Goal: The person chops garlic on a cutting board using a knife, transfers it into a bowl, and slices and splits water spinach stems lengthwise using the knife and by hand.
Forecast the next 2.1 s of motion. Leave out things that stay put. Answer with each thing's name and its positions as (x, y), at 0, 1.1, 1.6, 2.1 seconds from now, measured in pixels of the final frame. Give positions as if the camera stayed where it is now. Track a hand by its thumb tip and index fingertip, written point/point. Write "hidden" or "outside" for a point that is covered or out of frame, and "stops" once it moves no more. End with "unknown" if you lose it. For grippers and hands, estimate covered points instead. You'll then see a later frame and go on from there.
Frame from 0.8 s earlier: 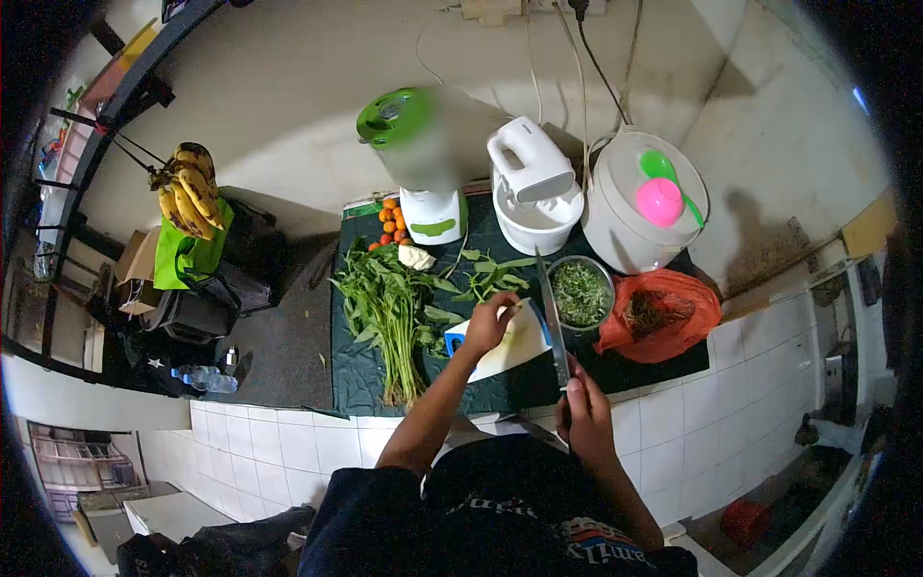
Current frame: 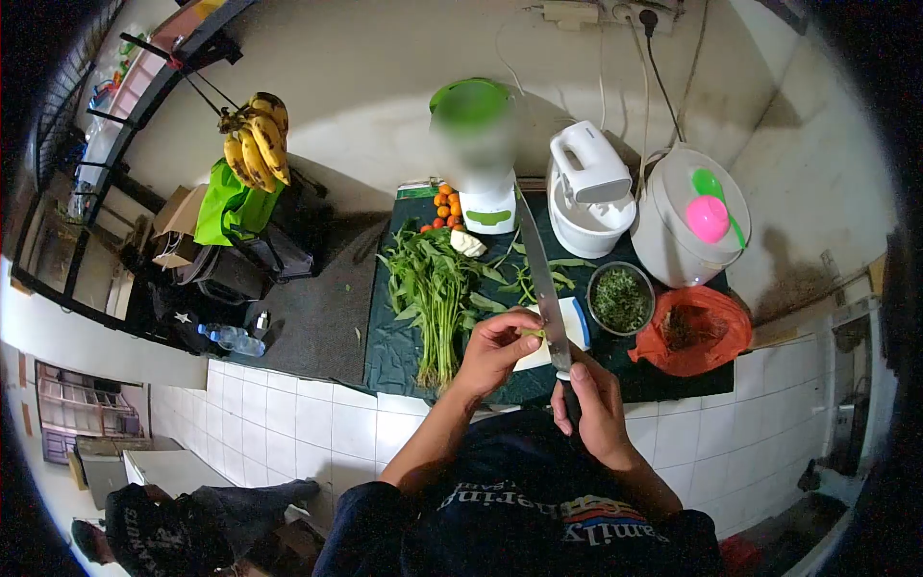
long kitchen knife with black handle: (549, 309) (536, 333) (529, 347) (543, 349)
short green water spinach stem piece: (534, 333) (529, 351) (526, 366) (540, 376)
left hand: (537, 344)/(538, 326) (527, 357)/(529, 340) (529, 371)/(525, 328) (531, 379)/(529, 339)
right hand: (576, 363)/(552, 336) (558, 389)/(543, 358) (552, 399)/(540, 367) (569, 414)/(553, 379)

